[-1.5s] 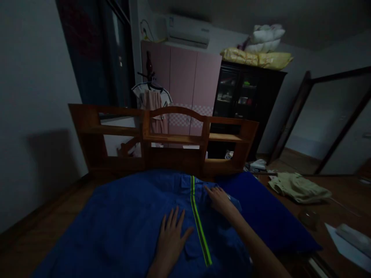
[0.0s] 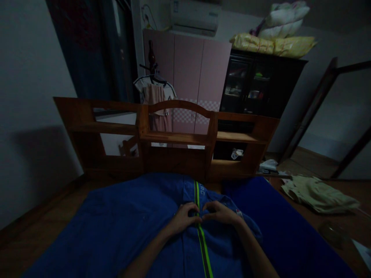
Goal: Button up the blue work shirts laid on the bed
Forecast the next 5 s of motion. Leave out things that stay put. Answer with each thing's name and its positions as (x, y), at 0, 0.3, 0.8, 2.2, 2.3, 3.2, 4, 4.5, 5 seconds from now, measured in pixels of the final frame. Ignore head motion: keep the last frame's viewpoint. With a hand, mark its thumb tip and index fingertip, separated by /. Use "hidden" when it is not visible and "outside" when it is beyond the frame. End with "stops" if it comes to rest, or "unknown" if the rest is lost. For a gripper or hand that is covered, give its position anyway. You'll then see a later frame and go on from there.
blue work shirt with neon stripe: (162, 224) (162, 226) (162, 227) (162, 229) (162, 229) (161, 231) stops
left hand: (202, 221)/(200, 215) (201, 219)/(201, 212) (200, 213)/(199, 208) (200, 212)/(198, 204) (200, 211)/(198, 205) (199, 210)/(198, 208) stops
right hand: (205, 219)/(203, 215) (204, 218)/(203, 215) (203, 211)/(202, 207) (202, 208)/(201, 206) stops

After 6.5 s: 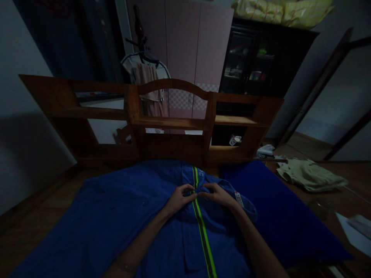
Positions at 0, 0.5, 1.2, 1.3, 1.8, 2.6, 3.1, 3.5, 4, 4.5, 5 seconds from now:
left hand: (198, 195)/(197, 191) (197, 193)/(195, 188) (195, 191)/(196, 188) (195, 190)/(196, 187) (194, 189)/(196, 187) (196, 193)/(197, 188) (197, 191)/(199, 186) (195, 190)/(198, 188) (197, 190)/(199, 188) (182, 183)/(179, 189) (172, 205)/(174, 199)
right hand: (201, 194)/(203, 195) (200, 189)/(199, 193) (200, 192)/(199, 191) (200, 192)/(198, 191) (199, 189)/(198, 185) (200, 191)/(197, 189) (201, 188)/(199, 185) (201, 190)/(198, 188) (203, 187)/(200, 185) (210, 183)/(206, 183) (186, 193)/(180, 184)

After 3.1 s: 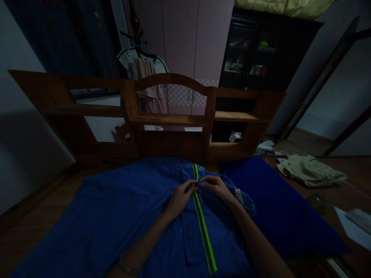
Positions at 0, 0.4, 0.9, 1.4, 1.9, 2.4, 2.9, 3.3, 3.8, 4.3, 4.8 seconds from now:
left hand: (198, 188)/(199, 183) (196, 187)/(199, 185) (198, 187)/(199, 184) (182, 180)/(179, 186) (173, 202)/(174, 196) (171, 202)/(173, 197) (179, 191)/(181, 189) (176, 190)/(178, 188) stops
right hand: (202, 185)/(199, 182) (201, 187)/(198, 185) (203, 184)/(201, 182) (210, 180)/(206, 180) (186, 190)/(180, 181) (176, 201)/(176, 196) (184, 193)/(184, 191) (180, 193)/(181, 190) (179, 190)/(181, 186) (180, 190)/(179, 188) (182, 188)/(179, 187)

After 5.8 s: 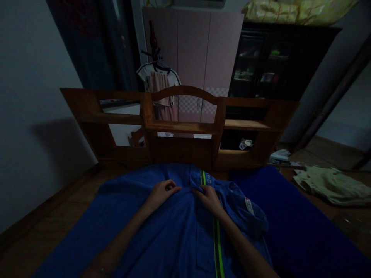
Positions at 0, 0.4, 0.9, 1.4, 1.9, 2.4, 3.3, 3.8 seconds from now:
left hand: (180, 188)/(177, 188) (180, 200)/(180, 192) (179, 194)/(178, 192) (181, 201)/(183, 196) (181, 200)/(182, 195) (181, 197)/(183, 196) stops
right hand: (195, 189)/(196, 194) (209, 184)/(207, 183) (196, 186)/(195, 176) (185, 199)/(186, 196) stops

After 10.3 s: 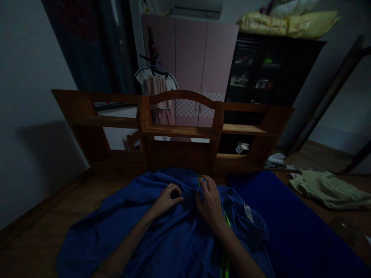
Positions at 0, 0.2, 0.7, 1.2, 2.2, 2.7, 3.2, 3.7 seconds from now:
blue work shirt with neon stripe: (175, 224) (174, 224) (173, 230) stops
right hand: (203, 193)/(198, 179) (192, 198)/(186, 188) (191, 196)/(190, 193) (190, 198)/(189, 194) (191, 197)/(190, 194) (190, 199)/(187, 197) (192, 197)/(189, 194) (191, 200)/(187, 198)

